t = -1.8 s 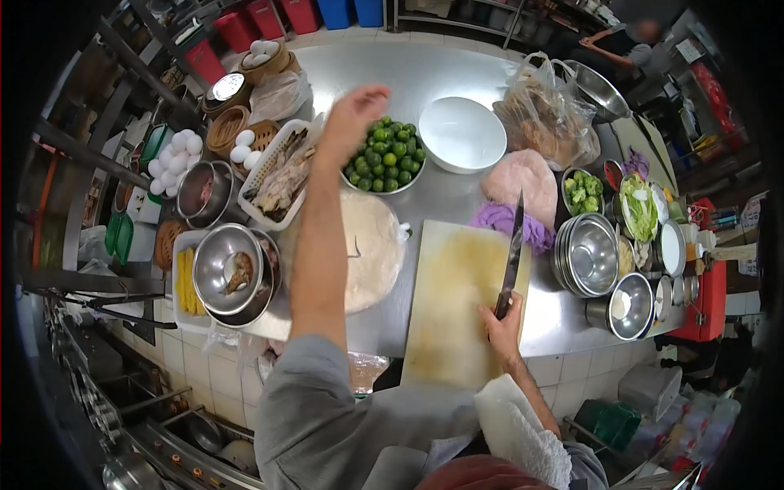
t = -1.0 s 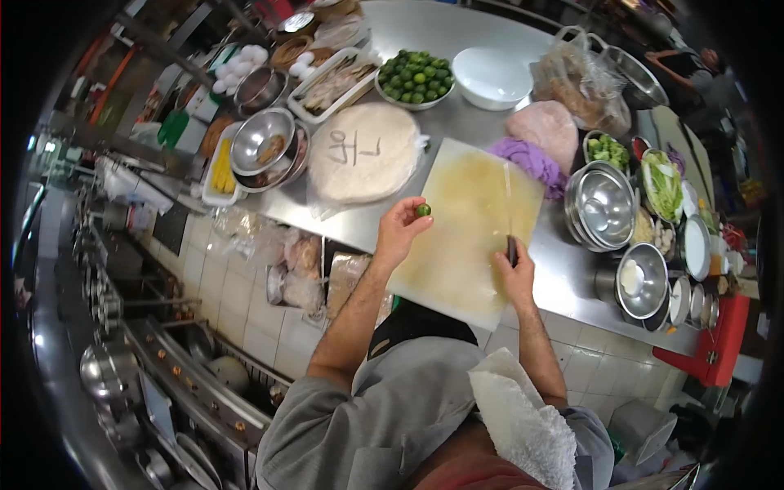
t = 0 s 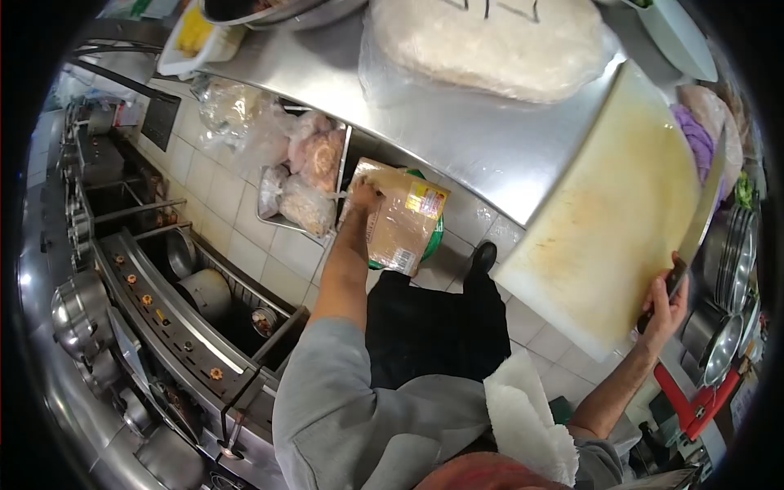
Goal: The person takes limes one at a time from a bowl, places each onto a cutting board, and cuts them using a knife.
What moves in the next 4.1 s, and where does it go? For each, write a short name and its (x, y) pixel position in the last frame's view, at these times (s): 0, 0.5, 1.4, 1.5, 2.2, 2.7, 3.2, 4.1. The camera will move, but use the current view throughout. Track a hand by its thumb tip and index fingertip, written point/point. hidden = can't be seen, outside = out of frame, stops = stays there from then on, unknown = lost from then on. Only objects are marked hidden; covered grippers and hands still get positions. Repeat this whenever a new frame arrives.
kitchen knife with dark handle: (696, 227) (702, 240) (684, 222) (688, 223) (677, 256) (679, 257) (681, 249) (674, 258)
small green lime: hidden hidden (440, 226) (544, 226) (656, 177) (658, 183) (656, 181) (650, 168)
left hand: (383, 195)/(375, 182) (381, 194)/(381, 189) (443, 239)/(440, 209) (537, 243)/(544, 214) (653, 179)/(659, 167) (652, 187)/(660, 176) (649, 185)/(663, 175) (646, 170)/(655, 156)
right hand: (660, 274)/(673, 250) (664, 281)/(679, 256) (659, 280)/(675, 244) (662, 278)/(675, 243) (657, 306)/(684, 267) (655, 307)/(682, 277) (657, 303)/(681, 269) (651, 307)/(675, 277)

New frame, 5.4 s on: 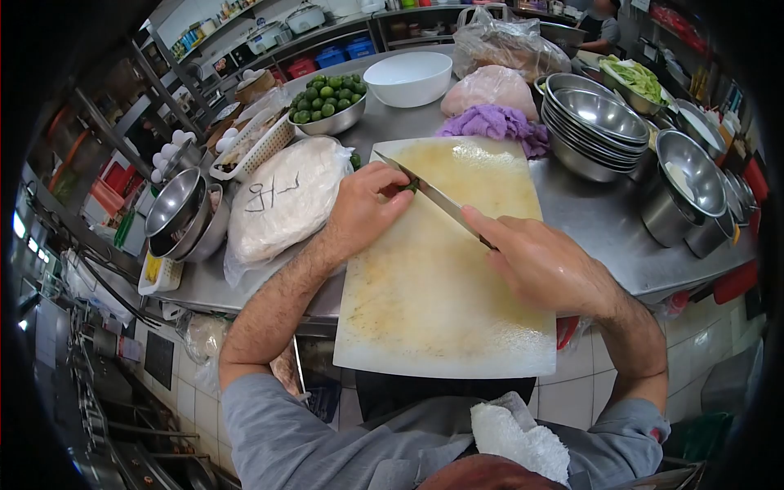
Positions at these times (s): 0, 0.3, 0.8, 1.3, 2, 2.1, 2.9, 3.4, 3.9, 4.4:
kitchen knife with dark handle: (441, 201) (433, 195) (425, 190) (425, 191) (484, 98) (482, 100) (462, 142) (448, 197) (454, 198) (446, 200)
small green lime: (410, 185) (410, 185) (411, 185) (412, 185) (403, 68) (405, 78) hidden hidden hidden hidden
small green lime: (355, 160) (355, 160) (355, 160) (355, 160) (355, 160) (355, 160) (410, 165) (409, 186) stops
left hand: (406, 192)/(404, 180) (407, 191)/(405, 179) (407, 192)/(405, 180) (408, 192)/(407, 181) (408, 70)/(403, 58) (399, 66)/(394, 53) (404, 176)/(409, 148) (414, 192)/(407, 176) (406, 189)/(404, 178) (405, 188)/(402, 178)
right hand: (502, 259)/(476, 210) (484, 246)/(461, 199) (470, 230)/(445, 191) (470, 225)/(444, 192) (514, 152)/(508, 107) (515, 152)/(507, 106) (496, 189)/(482, 139) (490, 242)/(472, 197) (505, 254)/(488, 207) (505, 263)/(483, 213)

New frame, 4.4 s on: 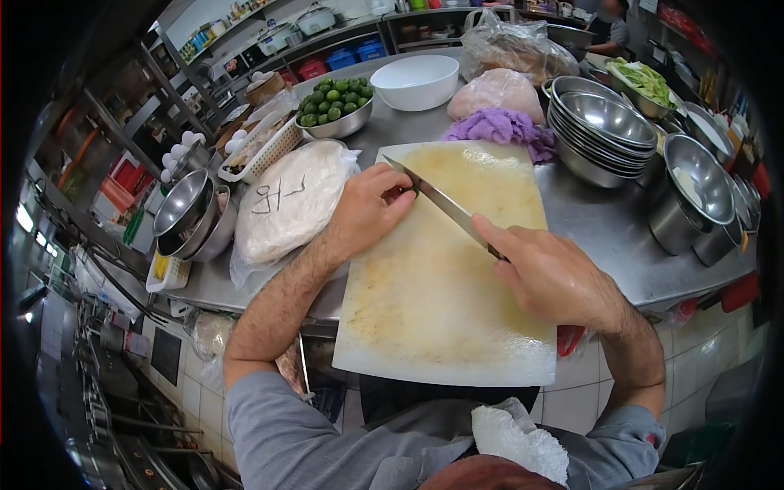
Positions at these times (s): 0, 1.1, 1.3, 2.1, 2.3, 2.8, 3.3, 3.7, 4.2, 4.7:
kitchen knife with dark handle: (447, 206) (423, 190) (417, 188) (432, 166) (467, 110) (448, 124) (444, 137) (456, 122) (444, 199) (444, 217)
small green lime: (412, 189) (412, 188) (411, 189) (405, 191) (397, 114) (416, 82) hidden hidden hidden hidden
small green lime: hidden hidden hidden hidden hidden hidden hidden (382, 134) (407, 200) (408, 197)
left hand: (408, 193)/(406, 183) (406, 193)/(404, 184) (406, 193)/(406, 184) (412, 195)/(409, 182) (403, 118)/(399, 103) (334, 80)/(334, 66) (318, 99)/(319, 82) (373, 142)/(376, 116) (404, 207)/(402, 190) (405, 205)/(403, 190)
right hand: (506, 270)/(484, 220) (462, 220)/(436, 184) (452, 216)/(433, 188) (469, 196)/(440, 155) (503, 172)/(494, 137) (490, 171)/(474, 133) (484, 175)/(469, 141) (495, 163)/(481, 119) (487, 239)/(466, 197) (502, 275)/(483, 231)

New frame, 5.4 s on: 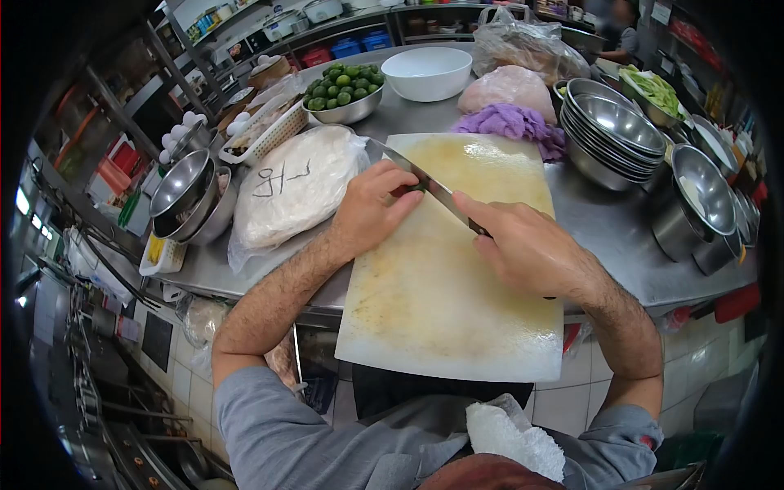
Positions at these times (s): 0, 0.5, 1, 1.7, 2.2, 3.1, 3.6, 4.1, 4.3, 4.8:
kitchen knife with dark handle: (436, 190) (428, 184) (421, 181) (492, 93) (487, 89) (466, 138) (459, 171) (457, 214) (458, 214) (444, 202)
small green lime: (418, 186) (419, 186) (418, 187) (418, 108) hidden hidden hidden hidden hidden hidden
small green lime: hidden hidden hidden hidden hidden (442, 158) (423, 200) (428, 198) (429, 196) (424, 192)
left hand: (416, 194)/(413, 180) (416, 194)/(414, 181) (416, 194)/(416, 180) (418, 114)/(414, 100) (362, 59)/(369, 47) (402, 168)/(402, 144) (411, 199)/(410, 180) stops
right hand: (486, 243)/(465, 196) (471, 222)/(448, 183) (457, 213)/(436, 177) (516, 146)/(499, 99) (515, 137)/(509, 94) (497, 179)/(481, 134) (499, 212)/(480, 181) (503, 271)/(486, 218) (509, 276)/(489, 224) (492, 260)/(474, 210)

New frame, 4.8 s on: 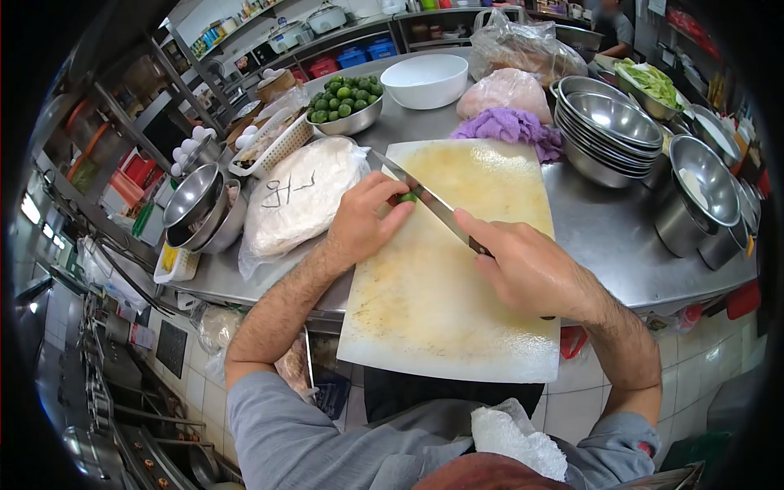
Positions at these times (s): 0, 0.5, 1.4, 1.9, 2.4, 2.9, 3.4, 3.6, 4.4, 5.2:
kitchen knife with dark handle: (437, 207) (425, 200) (416, 175) (482, 99) (475, 102) (470, 103) (455, 136) (440, 173) (455, 228) (425, 202)
small green lime: (408, 198) (408, 197) (397, 197) (415, 66) (431, 74) hidden hidden hidden hidden hidden
small green lime: hidden hidden hidden hidden hidden hidden (396, 152) (413, 194) (417, 204) (415, 203)
left hand: (408, 204)/(406, 187) (408, 204)/(405, 190) (404, 203)/(403, 189) (419, 71)/(416, 61) (324, 72)/(321, 68) (338, 86)/(332, 80) (390, 164)/(388, 144) (408, 202)/(406, 183) (416, 211)/(414, 198) (415, 209)/(412, 198)
right hand: (486, 262)/(467, 214) (466, 247)/(446, 203) (458, 215)/(436, 178) (505, 147)/(502, 107) (501, 149)/(496, 105) (499, 152)/(495, 106) (487, 178)/(473, 135) (482, 217)/(465, 173) (514, 299)/(495, 244) (472, 256)/(452, 209)

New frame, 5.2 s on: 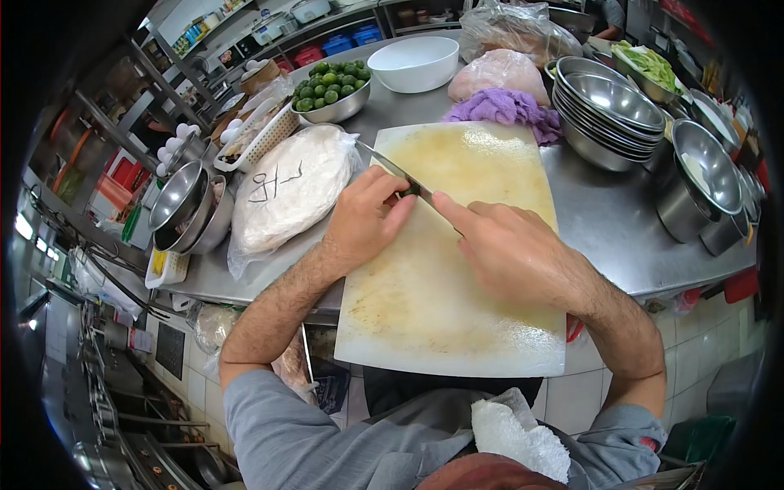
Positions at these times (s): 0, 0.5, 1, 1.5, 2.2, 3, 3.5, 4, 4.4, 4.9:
kitchen knife with dark handle: (420, 190) (414, 186) (457, 107) (482, 91) (474, 92) (461, 199) (462, 214) (433, 191) (423, 184) (423, 182)
small green lime: (409, 191) (410, 190) (402, 146) hidden hidden hidden hidden hidden hidden hidden
left hand: (409, 197)/(406, 186) (409, 198)/(406, 186) (401, 153)/(399, 138) (379, 40)/(377, 29) (319, 69)/(315, 59) (416, 199)/(412, 182) stops
right hand: (472, 245)/(448, 196) (458, 228)/(438, 186) (496, 161)/(478, 114) (513, 143)/(506, 99) (509, 146)/(501, 103) (510, 258)/(491, 207) (522, 285)/(500, 229) (485, 247)/(462, 198) (469, 230)/(447, 187) (464, 221)/(440, 180)

